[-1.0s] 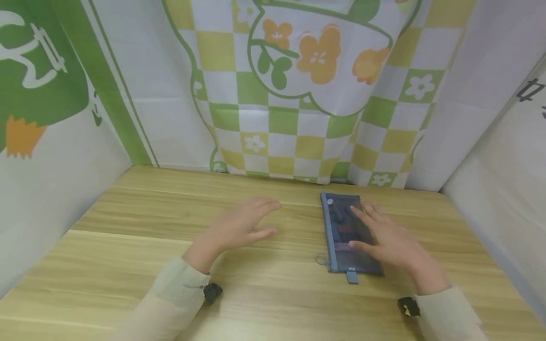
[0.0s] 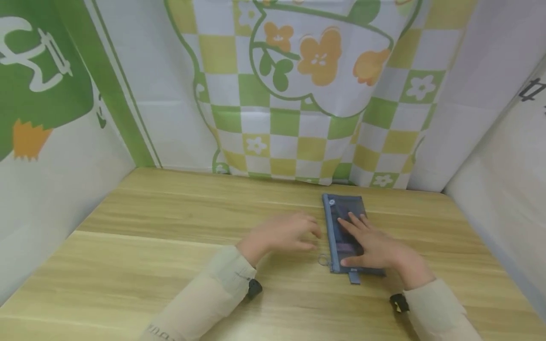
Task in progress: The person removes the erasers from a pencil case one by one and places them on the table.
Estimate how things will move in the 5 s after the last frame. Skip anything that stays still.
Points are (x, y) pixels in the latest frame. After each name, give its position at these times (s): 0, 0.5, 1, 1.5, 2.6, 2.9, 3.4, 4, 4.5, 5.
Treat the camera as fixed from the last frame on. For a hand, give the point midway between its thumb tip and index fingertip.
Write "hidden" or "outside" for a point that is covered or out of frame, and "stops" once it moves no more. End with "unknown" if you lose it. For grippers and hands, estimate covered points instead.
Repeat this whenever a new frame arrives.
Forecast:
left hand: (310, 242) (312, 250) (314, 256) (315, 254) (315, 252) (315, 251) (315, 246) (313, 236) (312, 229) (312, 225)

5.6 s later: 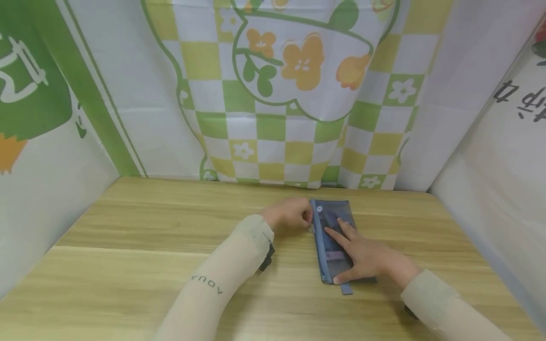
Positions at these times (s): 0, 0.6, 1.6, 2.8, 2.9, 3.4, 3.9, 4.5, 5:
left hand: (298, 222) (298, 217) (293, 208) (295, 192) (294, 190) (300, 199) (305, 205) (309, 206) (309, 208)
right hand: (321, 249) (320, 249) (321, 250) (322, 250) (322, 250) (321, 249) (306, 243) (324, 222) (338, 221)

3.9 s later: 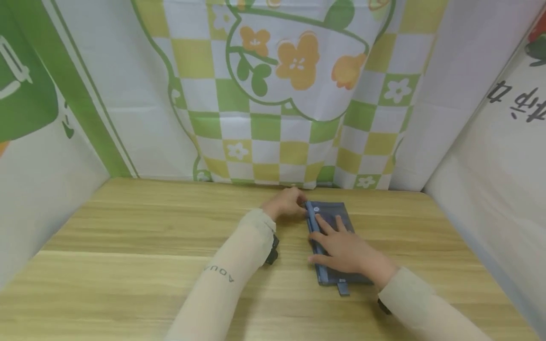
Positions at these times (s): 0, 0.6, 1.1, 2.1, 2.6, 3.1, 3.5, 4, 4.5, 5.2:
pink eraser: (335, 259) (335, 259) (335, 259) (335, 259) (335, 259) (335, 259) (335, 259) (342, 262) stops
left hand: (300, 206) (304, 206) (304, 208) (299, 218) (299, 208) (314, 224) (326, 246) (332, 261) stops
right hand: (301, 244) (320, 223) (334, 222) (333, 230) stops

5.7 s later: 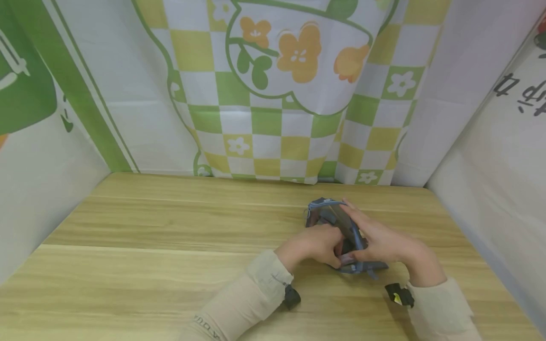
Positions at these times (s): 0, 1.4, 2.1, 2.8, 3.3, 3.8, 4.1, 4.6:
pink eraser: (346, 259) (341, 257) (335, 254) (324, 240) (312, 222) (302, 213) (292, 211) (275, 211)
left hand: (328, 258) (322, 252) (315, 248) (304, 235) (294, 221) (285, 212) (275, 210) (259, 212)

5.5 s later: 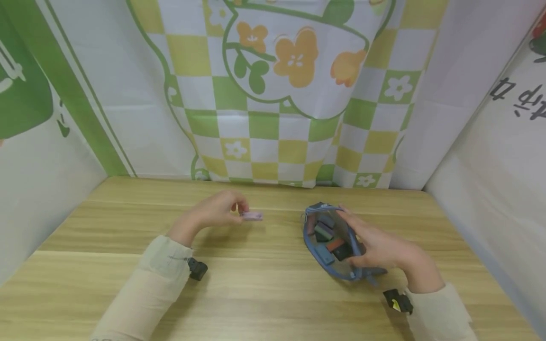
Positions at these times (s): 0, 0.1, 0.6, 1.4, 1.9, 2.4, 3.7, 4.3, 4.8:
pink eraser: (252, 216) (250, 216) (245, 218) stops
left hand: (237, 215) (235, 215) (231, 217) (229, 218) (227, 219) (228, 219) (244, 213) (253, 218) (267, 225)

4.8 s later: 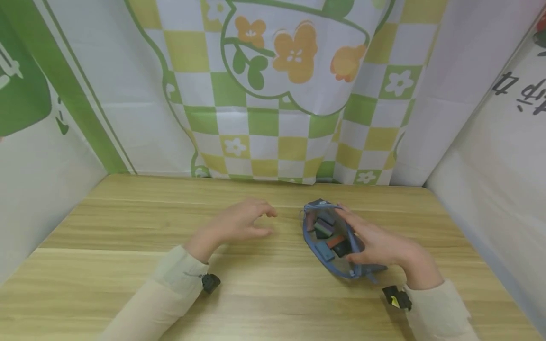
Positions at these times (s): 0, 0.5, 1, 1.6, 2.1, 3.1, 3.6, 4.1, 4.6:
left hand: (267, 222) (283, 228) (297, 237) (309, 242) (315, 246) (320, 252) stops

